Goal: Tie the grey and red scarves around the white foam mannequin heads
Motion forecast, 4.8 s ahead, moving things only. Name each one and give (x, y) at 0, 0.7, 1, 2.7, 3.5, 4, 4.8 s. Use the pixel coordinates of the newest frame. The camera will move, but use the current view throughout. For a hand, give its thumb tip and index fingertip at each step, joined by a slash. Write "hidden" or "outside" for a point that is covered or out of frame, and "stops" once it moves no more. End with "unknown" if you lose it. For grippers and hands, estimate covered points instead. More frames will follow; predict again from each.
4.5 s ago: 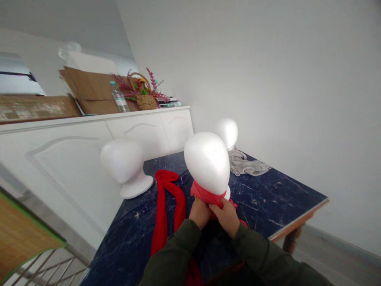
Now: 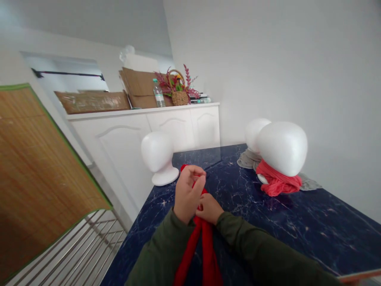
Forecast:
white foam mannequin head: (158, 156) (158, 156) (158, 156) (218, 168) (215, 186) stops
long red scarf: (199, 226) (208, 218) (213, 220) (243, 259) outside outside (248, 130)
left hand: (202, 184)/(202, 181) (207, 197)/(207, 189) (209, 202)/(208, 187) (220, 196)/(210, 187) (226, 243)/(212, 228) outside (117, 151)/(123, 145)
right hand: (198, 211)/(200, 213) (208, 199)/(197, 206) (212, 198)/(209, 202) outside (247, 265)/outside outside (240, 119)/(237, 111)

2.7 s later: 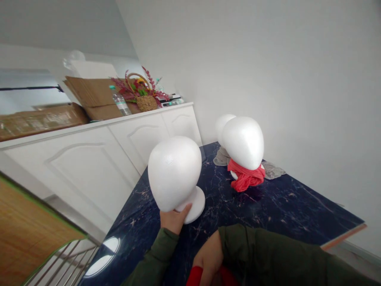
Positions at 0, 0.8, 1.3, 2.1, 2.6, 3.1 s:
white foam mannequin head: (176, 178) (173, 199) stops
long red scarf: (199, 276) outside outside (187, 137) (217, 212) (223, 216)
left hand: (188, 204)/(179, 196) (184, 261)/(175, 245) outside (17, 191)/(26, 182) (135, 216)/(136, 207) (151, 239)/(155, 235)
right hand: outside outside outside (180, 125)/(180, 116) (206, 194)/(208, 184) (233, 219)/(232, 219)

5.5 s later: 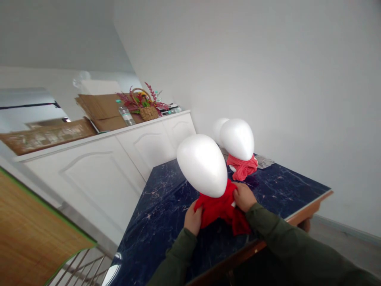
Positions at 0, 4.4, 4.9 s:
long red scarf: (219, 208) (270, 196) (270, 196)
left hand: (201, 205)/(204, 198) (216, 210)/(220, 202) (217, 209)/(220, 202)

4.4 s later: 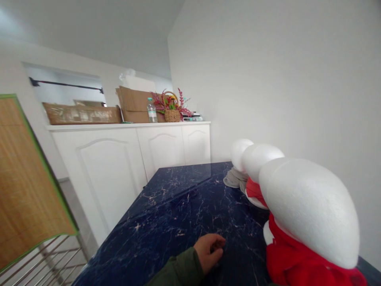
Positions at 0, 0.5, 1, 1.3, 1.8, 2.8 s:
white foam mannequin head: (307, 216) (307, 216) (306, 215) (299, 216) (228, 183) (211, 181)
long red scarf: (301, 264) (301, 264) (307, 268) (301, 270) (232, 231) (212, 222)
left hand: (220, 253)/(226, 243) (220, 252)/(226, 244) (247, 258)/(244, 237) (281, 277)/(265, 234) (217, 215)/(210, 199) (213, 212)/(206, 207)

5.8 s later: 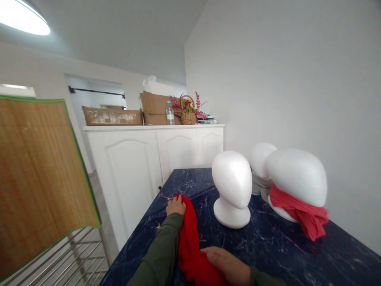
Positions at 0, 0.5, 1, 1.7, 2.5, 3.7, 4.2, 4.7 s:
white foam mannequin head: (232, 188) (232, 188) (232, 188) (227, 183) (227, 179) hidden (167, 171) (171, 168)
long red scarf: (192, 245) (198, 230) (207, 242) (214, 242) (214, 242) (214, 242) (214, 242) (200, 225)
left hand: (184, 203)/(184, 199) (192, 192)/(190, 194) (207, 212)/(207, 204) (229, 225)/(221, 210) (214, 208)/(216, 209) unknown
right hand: (206, 262)/(195, 254) (215, 250)/(209, 248) (223, 235)/(221, 242) (245, 215)/(248, 206) (236, 215)/(236, 217) (233, 216)/(231, 219) (229, 222)/(227, 221) (204, 250)/(202, 238)

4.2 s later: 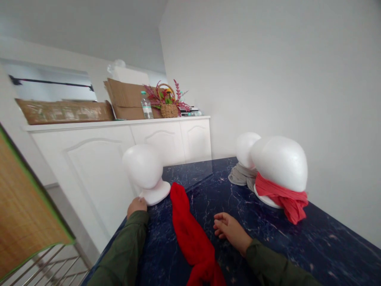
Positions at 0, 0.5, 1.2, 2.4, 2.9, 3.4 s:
coral pink scarf: (286, 199) (286, 199) (286, 199) (273, 199) (263, 191) (313, 211)
long red scarf: (193, 238) (182, 230) (182, 249) (182, 221) stops
left hand: (145, 199)/(144, 201) (147, 199)/(144, 197) (181, 215)/(181, 204) (270, 222)/(263, 217) (247, 193)/(245, 189) (241, 210)/(237, 206)
right hand: (214, 221)/(214, 219) (188, 258)/(186, 243) (234, 210)/(229, 206) (292, 194)/(284, 200) (301, 197)/(295, 202) (343, 201)/(323, 203)

